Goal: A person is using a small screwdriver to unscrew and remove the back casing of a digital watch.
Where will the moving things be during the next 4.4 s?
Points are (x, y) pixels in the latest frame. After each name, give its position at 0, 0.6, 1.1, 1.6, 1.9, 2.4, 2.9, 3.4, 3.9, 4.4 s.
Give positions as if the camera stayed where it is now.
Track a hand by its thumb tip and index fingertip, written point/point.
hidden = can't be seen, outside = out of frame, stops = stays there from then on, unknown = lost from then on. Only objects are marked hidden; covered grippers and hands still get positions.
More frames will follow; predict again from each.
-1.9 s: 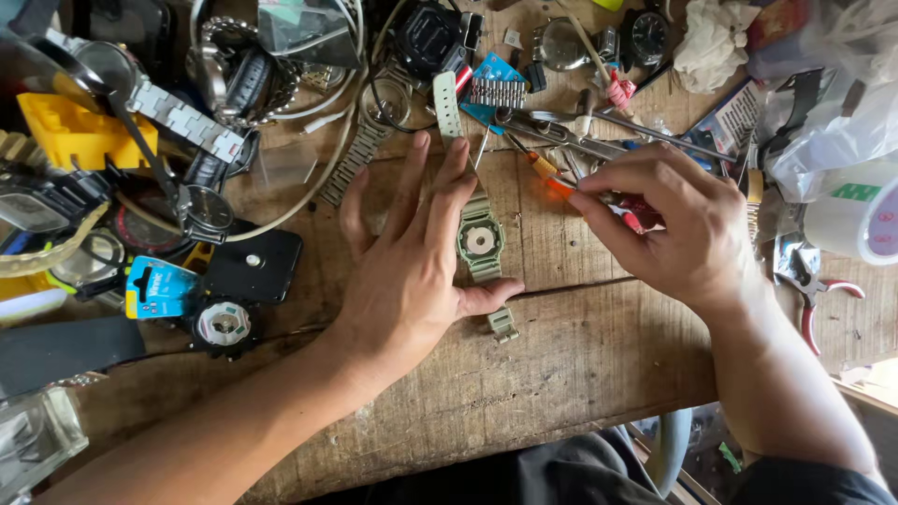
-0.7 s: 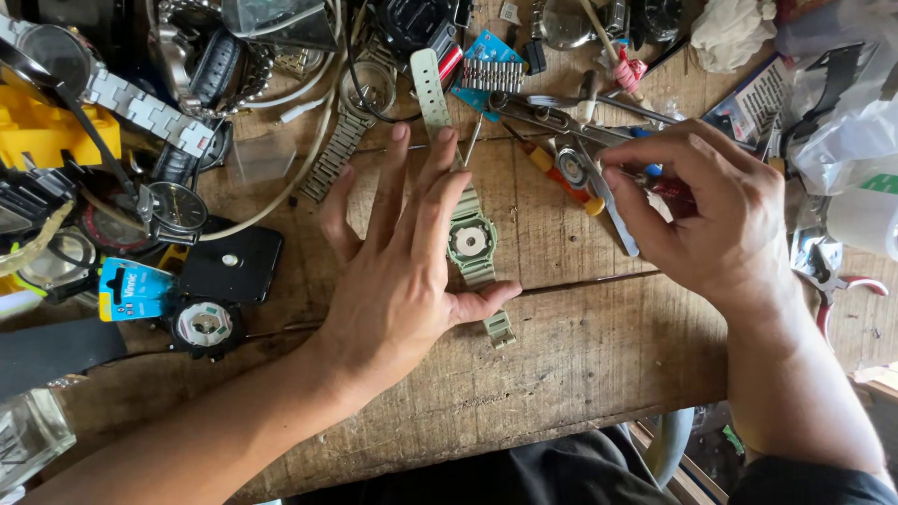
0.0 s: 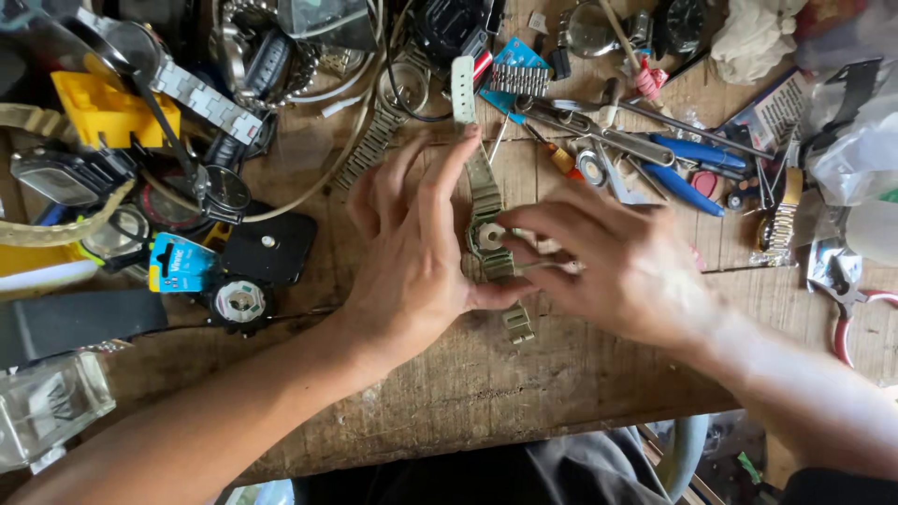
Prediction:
pale green digital watch: (490, 237) (476, 260) (489, 238) stops
small red precision screwdriver: (558, 260) (479, 226) (548, 215) (598, 218) (615, 208) (619, 217) (613, 244) (583, 245) (577, 244) (574, 245)
left hand: (536, 302)/(459, 140) (512, 294)/(450, 123) (541, 301)/(467, 136) (541, 297)/(474, 143) (543, 298)/(474, 141) (542, 290)/(493, 215) (538, 291)/(494, 220) (535, 293)/(485, 211) stops
right hand: (508, 249)/(513, 226) (485, 237)/(484, 223) (512, 213)/(516, 196) (549, 216)/(549, 205) (561, 215)/(564, 198) (609, 231)/(615, 198) (581, 258)/(580, 234) (552, 254)/(555, 238) (544, 251)/(548, 231) (542, 255)/(538, 235)

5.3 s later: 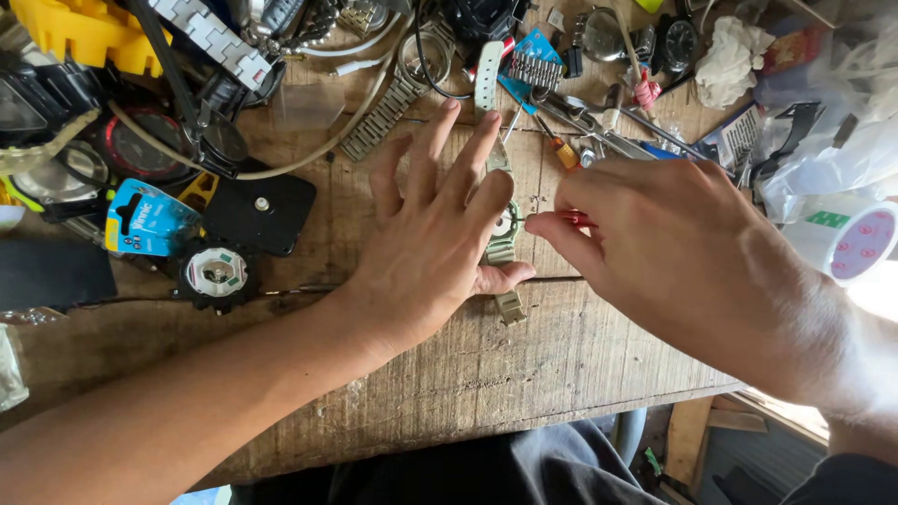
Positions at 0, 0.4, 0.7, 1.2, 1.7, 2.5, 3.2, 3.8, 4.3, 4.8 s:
small red precision screwdriver: (572, 219) (573, 223) (558, 228) (567, 220) (561, 219) (560, 223) (725, 152) (664, 190) (706, 156) (759, 144)
silver watch case back: (597, 160) (597, 160) (597, 160) (597, 160) (597, 160) (597, 160) (597, 160) (619, 159) (633, 135) (680, 125)
left hand: (532, 281)/(493, 194) (531, 282)/(490, 191) (526, 284)/(488, 200) (525, 284)/(490, 193) (526, 282)/(484, 201) (519, 287)/(492, 187) (536, 281)/(488, 192) (540, 277)/(509, 180) (534, 282)/(509, 176) (532, 287)/(511, 157)
right hand: (539, 223)/(594, 238) (523, 226)/(566, 216) (547, 235)/(543, 234) (532, 232)/(544, 178) (557, 237)/(583, 233) (527, 256)/(533, 198) (680, 160)/(705, 118) (597, 180)/(618, 154) (663, 148)/(662, 138) (703, 142)/(710, 122)

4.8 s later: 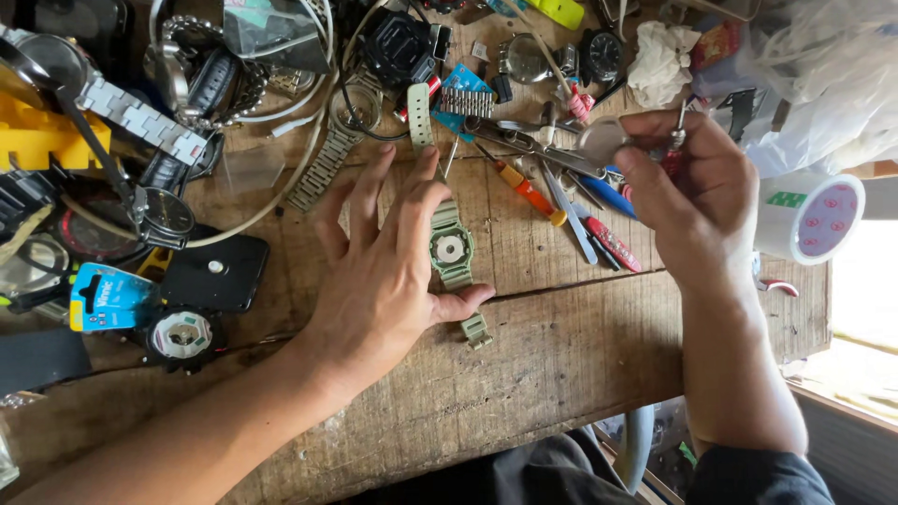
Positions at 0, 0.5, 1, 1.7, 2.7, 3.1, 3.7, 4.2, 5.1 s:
pale green digital watch: (450, 250) (451, 260) (450, 262) (450, 263) (450, 250) (470, 250) (469, 248) (507, 228) (417, 213)
small red precision screwdriver: (673, 151) (523, 237) (512, 244) (496, 249) (529, 255) (629, 183) (501, 299) (591, 255) (517, 232)
silver watch case back: (603, 140) (451, 252) (446, 254) (445, 253) hidden hidden (575, 150) stops
left hand: (492, 310)/(442, 194) (495, 309)/(433, 170) (496, 313)/(433, 170) (489, 312)/(438, 173) (501, 306)/(444, 181) (449, 272)/(464, 232) (450, 288)/(461, 260) (499, 259)/(487, 235) (428, 226)/(423, 220)
right hand: (621, 156)/(628, 135) (478, 244)/(464, 227) (468, 251)/(455, 232) (465, 247)/(450, 226) (487, 268)/(486, 250) (601, 168)/(587, 157) (508, 301)/(476, 275) (536, 249)/(552, 225) (510, 240)/(497, 208)

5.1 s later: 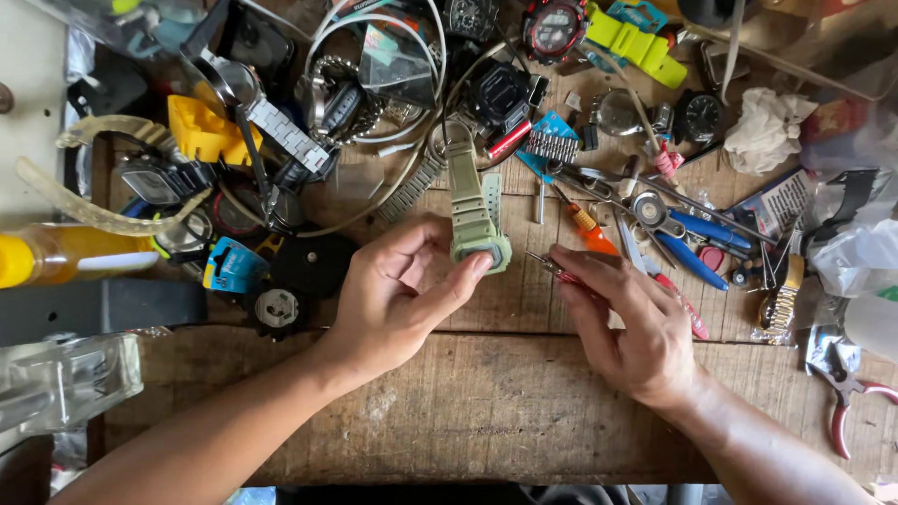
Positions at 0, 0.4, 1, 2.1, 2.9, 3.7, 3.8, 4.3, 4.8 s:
pale green digital watch: (481, 248) (488, 252) (492, 253) (501, 261) (511, 277) (531, 310) (534, 309) (511, 283) (507, 288)
small red precision screwdriver: (572, 281) (580, 283) (579, 289) (579, 281) (640, 306) (587, 321) (589, 327) (565, 354) (539, 357)
left hand: (489, 262)/(485, 255) (490, 266)/(493, 253) (488, 267)/(492, 252) (504, 286)/(494, 272) (508, 304)/(503, 286) (522, 329)/(519, 306) (514, 326)/(519, 301) (492, 304)/(502, 281) (507, 318)/(508, 268)
right hand: (564, 286)/(556, 254) (562, 278)/(560, 259) (561, 282)/(555, 262) (574, 293)/(565, 273) (586, 319)/(590, 283) (546, 335)/(559, 307) (545, 332)/(563, 309) (530, 342)/(524, 320) (532, 345)/(516, 326)

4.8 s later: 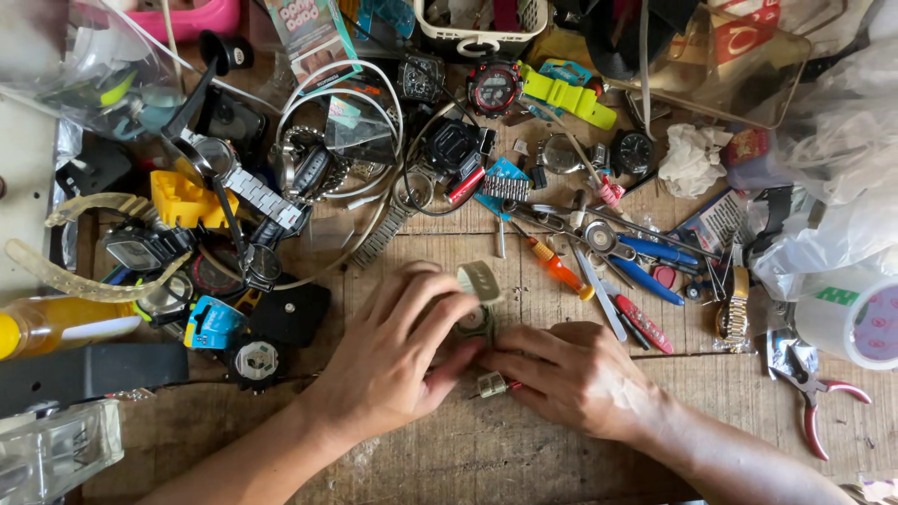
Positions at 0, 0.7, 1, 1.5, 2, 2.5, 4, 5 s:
small red precision screwdriver: (511, 386) (603, 359) (660, 251) (676, 239) (584, 291) (571, 298) (512, 328) (500, 339)
silver watch case back: (599, 237) (599, 237) (600, 235) (619, 223) (528, 291) (519, 302) (469, 322) (472, 322)
left hand: (476, 350)/(471, 302) (493, 360)/(469, 258) (495, 365)/(472, 257) (496, 363)/(468, 260) (496, 367)/(464, 263) (495, 369)/(461, 263) (496, 372)/(462, 263) (494, 367)/(448, 318)
right hand: (504, 375)/(486, 357) (583, 353)/(551, 339) (608, 254)/(623, 228) (634, 235)/(643, 216) (543, 301)/(537, 270) (534, 310)/(532, 284) (482, 321)/(473, 303) (489, 338)/(474, 308)

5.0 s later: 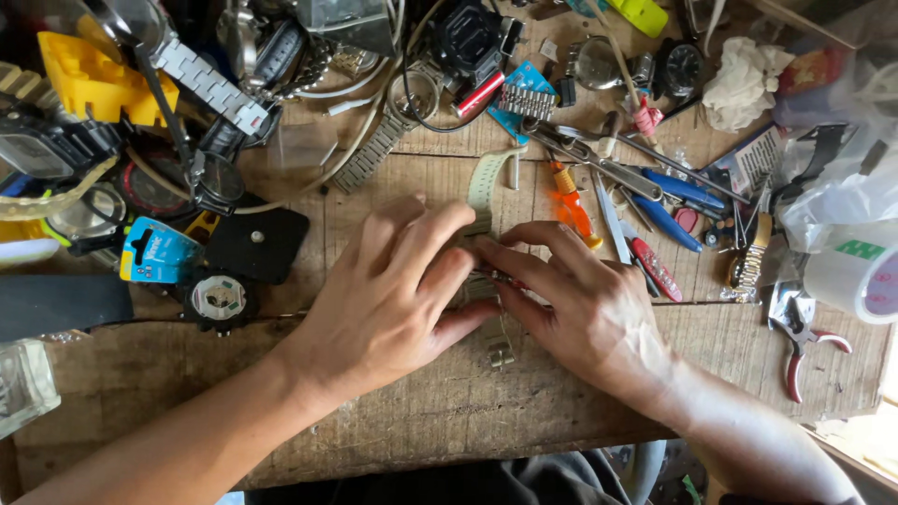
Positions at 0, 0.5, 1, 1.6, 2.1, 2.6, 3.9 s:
small red precision screwdriver: (511, 281) (599, 252) (585, 243) (543, 252) (516, 249) (506, 253) (522, 248)
left hand: (500, 311)/(453, 254) (501, 316)/(469, 257) (461, 287)/(474, 255) (485, 299)/(467, 266) stops
right hand: (497, 279)/(482, 244) (562, 243)/(556, 231) (539, 235)/(546, 220) (517, 245)/(508, 221) (517, 245)/(497, 218) (515, 245)/(496, 228) (499, 251)/(501, 223)

